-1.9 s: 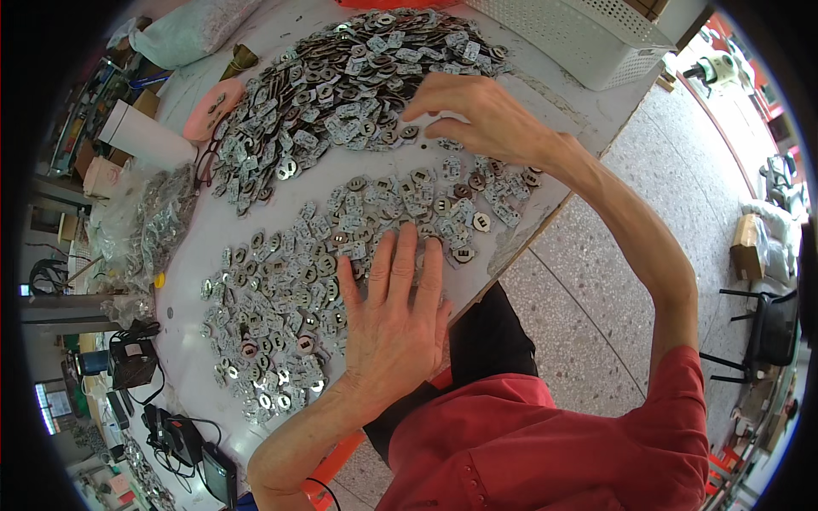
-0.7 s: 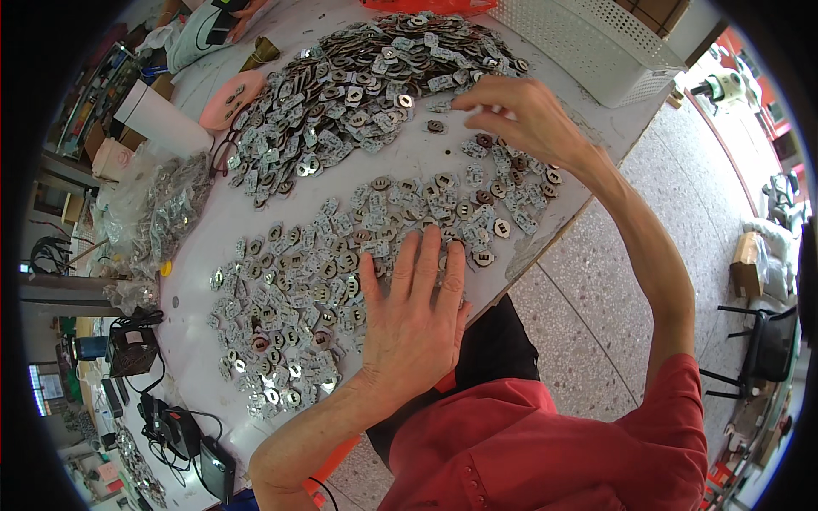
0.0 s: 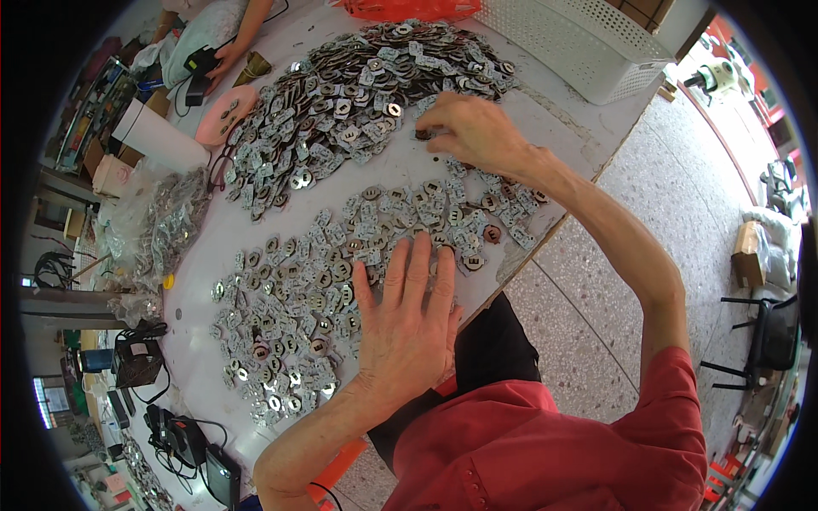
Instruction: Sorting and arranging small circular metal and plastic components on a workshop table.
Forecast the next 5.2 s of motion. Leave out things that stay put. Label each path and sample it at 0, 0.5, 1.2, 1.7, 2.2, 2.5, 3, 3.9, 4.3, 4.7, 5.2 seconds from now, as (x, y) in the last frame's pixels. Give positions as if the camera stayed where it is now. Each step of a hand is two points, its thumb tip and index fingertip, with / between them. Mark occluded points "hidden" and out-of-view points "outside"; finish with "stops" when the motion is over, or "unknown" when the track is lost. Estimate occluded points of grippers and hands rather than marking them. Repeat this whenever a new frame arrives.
dark round metal disc: hidden hidden (512, 64) (517, 59) (541, 83) (538, 120) (539, 140) stops
dark round metal disc: hidden hidden hidden hidden hidden hidden (527, 84) (549, 99) (555, 118) (557, 126) (557, 126)
right hand: (433, 141)/(423, 123) (428, 142)/(417, 132) (517, 68)/(509, 59) (523, 67)/(522, 60) (543, 81)/(537, 79) (551, 120)/(543, 114) (521, 92)/(517, 74) (547, 92)/(542, 87) (563, 113)/(559, 115) (545, 105)/(546, 101) (500, 93)/(498, 82)

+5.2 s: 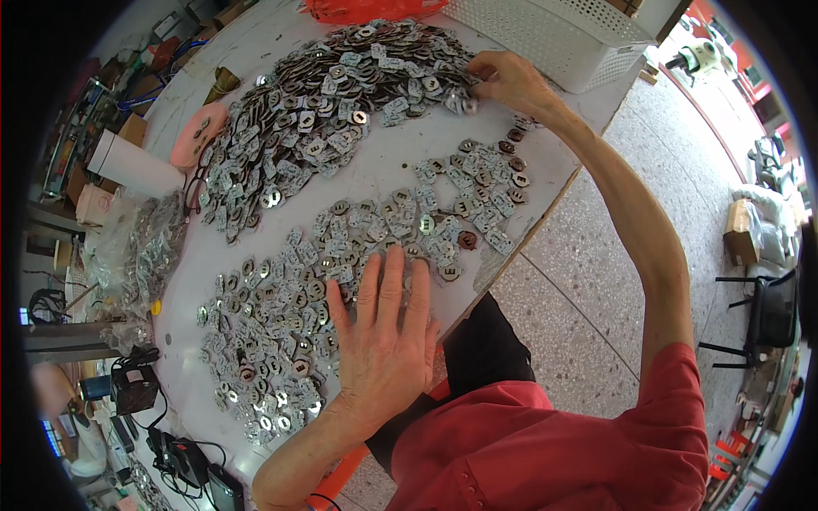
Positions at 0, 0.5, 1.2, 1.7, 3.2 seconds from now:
grey metal clasp plate: hidden (470, 126) (478, 124) (490, 126) hidden
right hand: (475, 88)/(473, 77) (500, 87)/(497, 77) (495, 127)/(486, 119) (517, 108)/(511, 97) (463, 123)/(443, 105)

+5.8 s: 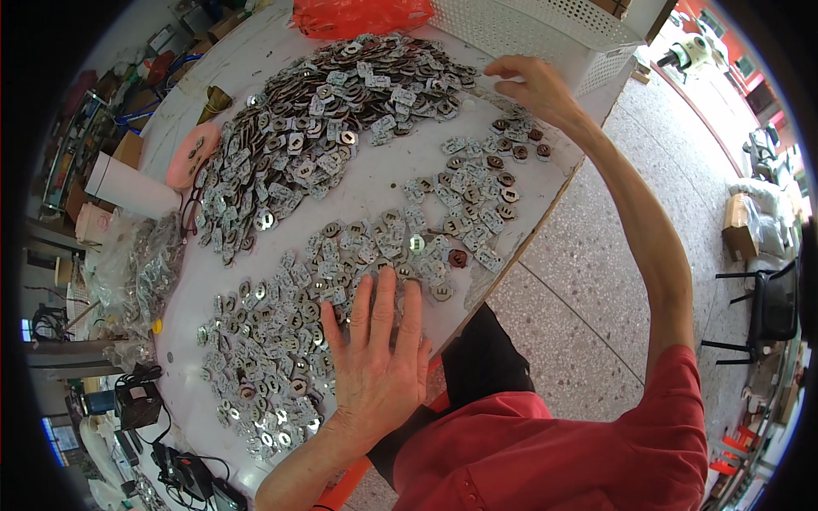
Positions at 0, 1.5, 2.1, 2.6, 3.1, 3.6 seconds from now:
small silver clasp piece: hidden hidden hidden (471, 83) (476, 78) (486, 74)
right hand: (499, 84)/(488, 71) (508, 91)/(503, 83) (490, 81)/(486, 72) (477, 89)/(473, 76) (483, 85)/(478, 69) (498, 77)/(490, 63)

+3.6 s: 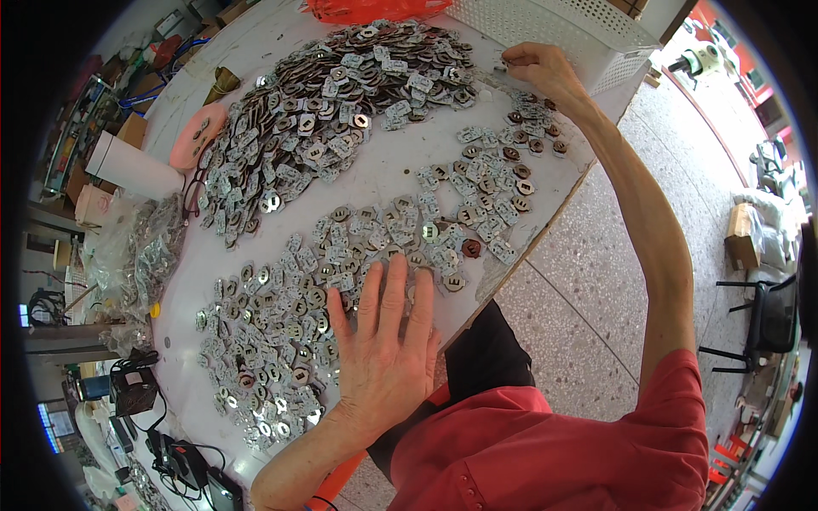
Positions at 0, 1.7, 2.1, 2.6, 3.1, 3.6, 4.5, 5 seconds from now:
small silver clasp piece: hidden (483, 83) (517, 72) (519, 80) (492, 90) hidden hidden hidden
round metal clasp disc: hidden (465, 105) (465, 105) (465, 105) (465, 105) (464, 107) (448, 127) (455, 153)
right hand: (515, 71)/(507, 56) (488, 83)/(484, 77) (520, 75)/(519, 69) (528, 83)/(524, 75) (504, 93)/(492, 84) (474, 113)/(465, 96) (456, 132)/(443, 117) (460, 151)/(459, 143)

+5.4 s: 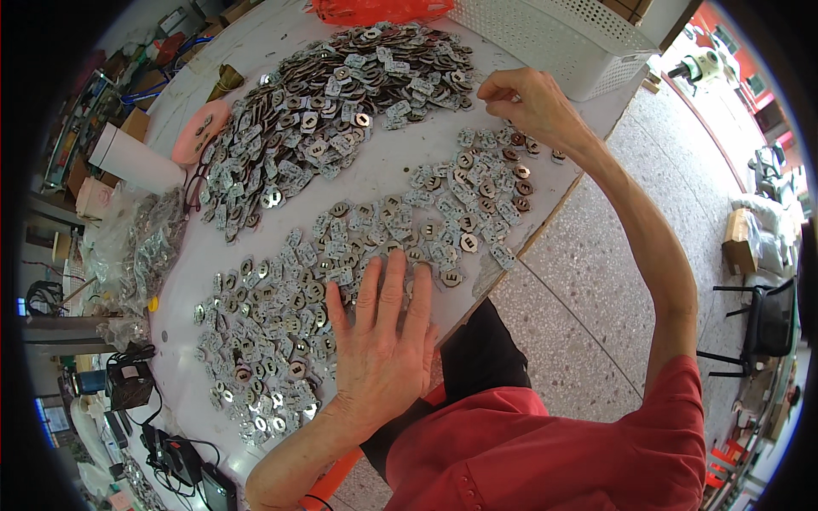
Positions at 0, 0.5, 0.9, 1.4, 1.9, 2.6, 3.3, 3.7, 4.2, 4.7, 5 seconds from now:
dark round metal disc: hidden (478, 89) (475, 98) (475, 92) (475, 96) (508, 111) hidden hidden hidden hidden hidden
right hand: (489, 106)/(483, 97) (482, 102)/(482, 84) (480, 104)/(479, 88) (478, 102)/(478, 85) (488, 96)/(472, 84) (515, 119)/(514, 107) (470, 92)/(463, 73) (468, 89)/(470, 73) (490, 85)/(487, 74) (464, 93)/(468, 86) (505, 95)/(510, 91)

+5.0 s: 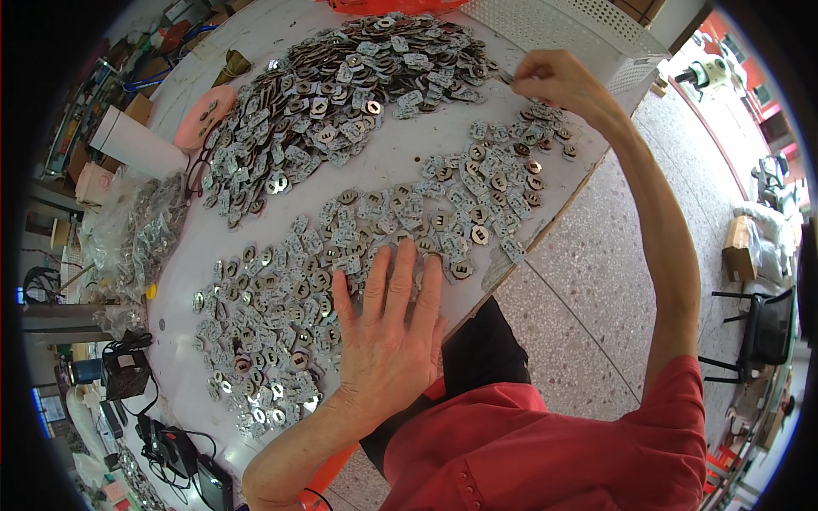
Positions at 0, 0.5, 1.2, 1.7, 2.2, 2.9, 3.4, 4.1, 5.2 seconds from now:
right hand: (515, 90)/(520, 86) (512, 79)/(511, 67) (503, 71)/(502, 63) (485, 74)/(480, 63) (541, 111)/(542, 108) (475, 98)/(475, 83) (486, 78)/(485, 76) (520, 113)/(513, 103) (467, 99)/(461, 86)

